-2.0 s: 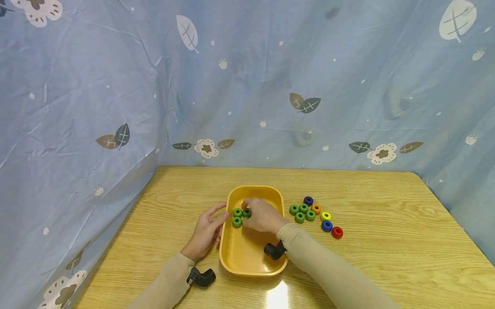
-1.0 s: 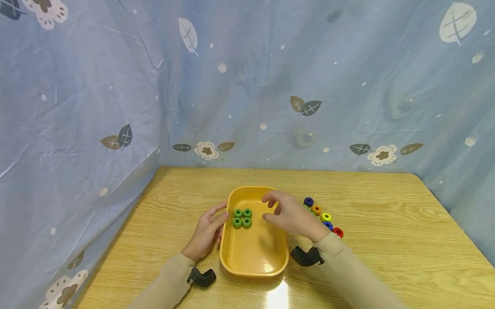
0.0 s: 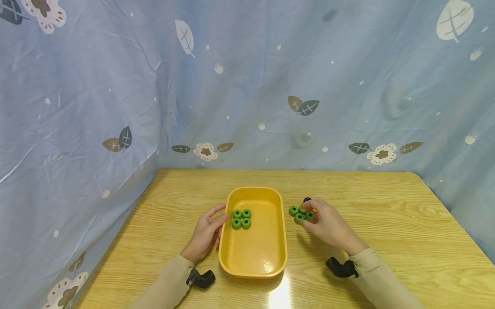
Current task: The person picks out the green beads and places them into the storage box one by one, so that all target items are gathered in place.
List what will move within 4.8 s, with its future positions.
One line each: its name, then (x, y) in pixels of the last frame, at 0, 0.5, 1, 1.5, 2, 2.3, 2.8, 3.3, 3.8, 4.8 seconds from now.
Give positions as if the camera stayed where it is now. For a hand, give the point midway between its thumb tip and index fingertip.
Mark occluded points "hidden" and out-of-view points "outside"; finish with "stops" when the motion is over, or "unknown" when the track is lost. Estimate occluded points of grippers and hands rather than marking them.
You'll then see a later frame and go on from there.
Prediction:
green bead: (310, 216) (310, 216) (309, 221) (308, 227) (308, 226) (306, 223) (303, 221) (281, 218) (251, 226) (238, 226)
right hand: (302, 217) (306, 218) (306, 223) (306, 231) (305, 230) (303, 228) (301, 226) (279, 223) (248, 231) (235, 232)

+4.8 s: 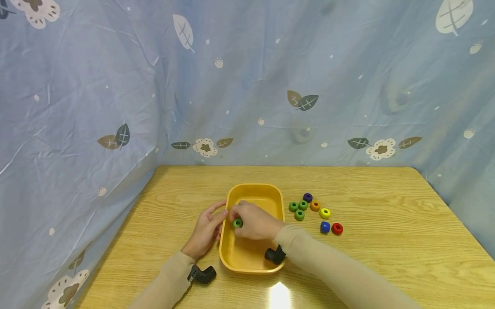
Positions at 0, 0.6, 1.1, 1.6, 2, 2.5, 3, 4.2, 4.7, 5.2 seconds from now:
right hand: (235, 229) (234, 232) (234, 230) (239, 220) (256, 216) (288, 217) (297, 214) stops

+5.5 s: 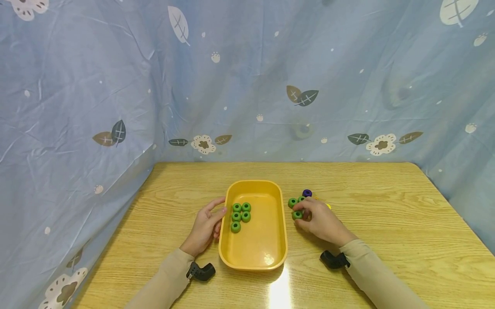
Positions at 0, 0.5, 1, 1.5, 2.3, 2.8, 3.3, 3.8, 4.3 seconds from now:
green bead: (297, 215) (297, 215) (294, 214) (276, 215) (247, 216) (243, 219) (243, 222) (243, 225) (245, 226)
right hand: (296, 218) (295, 219) (292, 217) (274, 220) (245, 221) (241, 225) (242, 228) (243, 229) (244, 224)

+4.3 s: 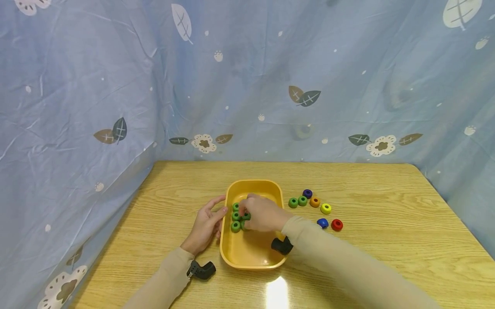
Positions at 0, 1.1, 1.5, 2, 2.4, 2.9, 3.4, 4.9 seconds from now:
green bead: (302, 201) (302, 201) (302, 201) (302, 201) (304, 201) (303, 208) (304, 207) (265, 213)
right hand: (245, 223) (286, 196) (296, 193) (301, 199) (299, 202) (301, 212) (302, 211) (263, 220)

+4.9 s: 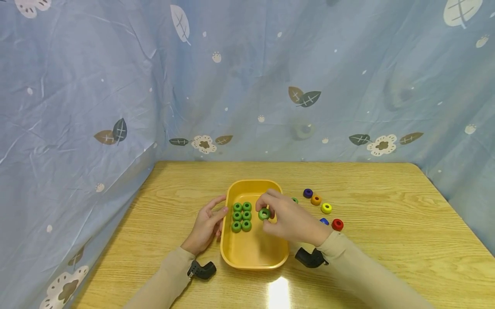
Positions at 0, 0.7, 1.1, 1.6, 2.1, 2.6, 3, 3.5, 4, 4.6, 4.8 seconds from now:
green bead: (265, 214) (239, 227) (236, 230) (234, 235) stops
right hand: (263, 220) (238, 232) (236, 235) (235, 236) (235, 232) (239, 215) (252, 209) (274, 204) (289, 202) stops

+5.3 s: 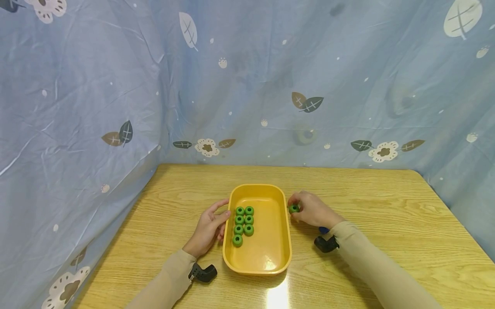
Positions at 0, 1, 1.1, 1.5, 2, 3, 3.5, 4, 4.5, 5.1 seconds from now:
green bead: (294, 209) (297, 208) (297, 208) (294, 210) (278, 215) (249, 234) (248, 235) (248, 240) stops
right hand: (291, 212) (294, 213) (294, 212) (291, 214) (276, 220) (247, 241) (248, 241) (248, 244) (248, 242) (251, 231)

